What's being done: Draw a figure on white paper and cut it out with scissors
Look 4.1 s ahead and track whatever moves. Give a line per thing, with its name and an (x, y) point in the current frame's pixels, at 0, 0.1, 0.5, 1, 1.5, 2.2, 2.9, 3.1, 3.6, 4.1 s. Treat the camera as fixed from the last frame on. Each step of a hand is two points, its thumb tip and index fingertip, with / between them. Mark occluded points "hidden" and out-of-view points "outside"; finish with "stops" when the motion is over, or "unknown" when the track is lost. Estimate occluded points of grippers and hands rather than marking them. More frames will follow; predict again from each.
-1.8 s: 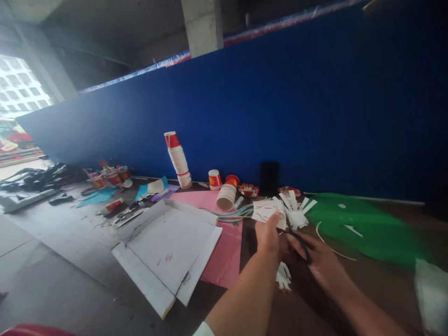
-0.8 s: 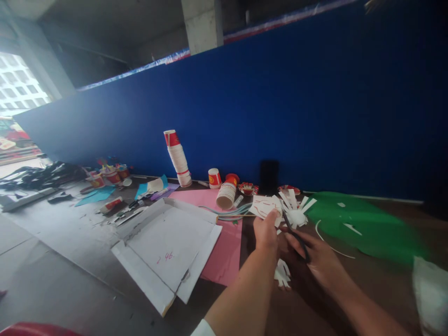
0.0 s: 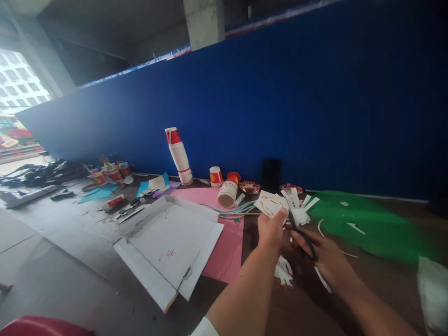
white paper with red drawn figure: (271, 204) (271, 205) (271, 204) (271, 203) (271, 200) (273, 199) (274, 198) (275, 198) (277, 199) (280, 200)
right hand: (291, 236)/(283, 228) (292, 236)/(285, 227) (292, 231)/(285, 235) (292, 232)/(284, 229) (293, 235)/(285, 230) (293, 232)/(299, 250) (293, 233)/(300, 252) (293, 233)/(289, 243) (295, 234)/(285, 229) unknown

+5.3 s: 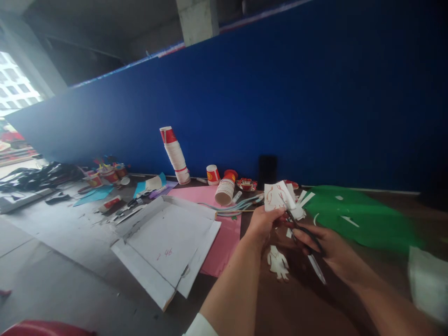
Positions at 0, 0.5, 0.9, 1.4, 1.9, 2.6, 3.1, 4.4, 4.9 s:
right hand: (292, 229)/(283, 227) (292, 231)/(284, 230) (292, 231)/(293, 244) (292, 231)/(286, 237) (292, 231)/(283, 230) (293, 230)/(285, 232) (292, 230)/(283, 228) (291, 230)/(287, 237) (291, 231)/(284, 233)

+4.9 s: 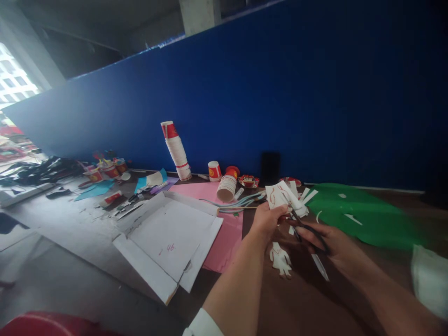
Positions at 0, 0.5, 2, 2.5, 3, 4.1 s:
right hand: (295, 228)/(287, 230) (294, 227)/(285, 223) (295, 226)/(291, 232) (294, 224)/(293, 232) (294, 224)/(294, 236) (297, 222)/(298, 232)

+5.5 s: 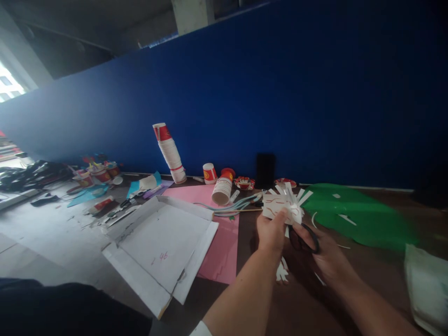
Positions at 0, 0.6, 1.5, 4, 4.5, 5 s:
right hand: (290, 224)/(302, 245) (287, 226)/(295, 243) (288, 223)/(290, 238) unknown

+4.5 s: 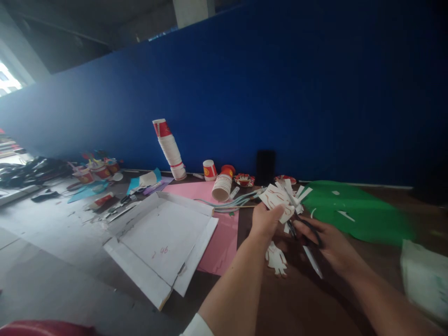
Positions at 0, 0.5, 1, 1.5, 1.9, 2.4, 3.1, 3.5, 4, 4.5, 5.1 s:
right hand: (290, 230)/(296, 233) (290, 227)/(290, 227) (291, 227)/(285, 221) (291, 226)/(286, 221) (289, 225)/(284, 218) (291, 222)/(295, 237) (295, 221)/(296, 237) (294, 222)/(298, 238) (295, 224)/(293, 232) (296, 223)/(286, 220) (295, 225)/(286, 223)

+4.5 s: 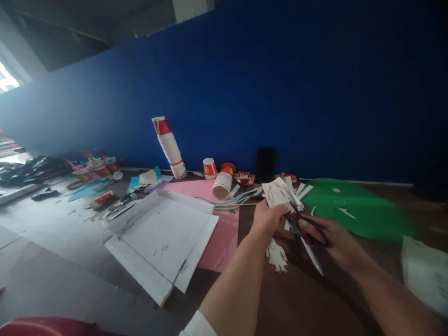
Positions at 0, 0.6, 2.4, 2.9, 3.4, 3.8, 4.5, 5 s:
white paper with red drawn figure: (276, 193) (275, 194) (276, 197) (277, 199) (280, 202) (282, 204) stops
right hand: (296, 220)/(286, 218) (296, 222)/(287, 221) (294, 225)/(287, 219) (291, 221)/(285, 221) (293, 223)/(292, 226) (293, 225)/(294, 229) (292, 227)/(289, 221) (292, 225)/(298, 230)

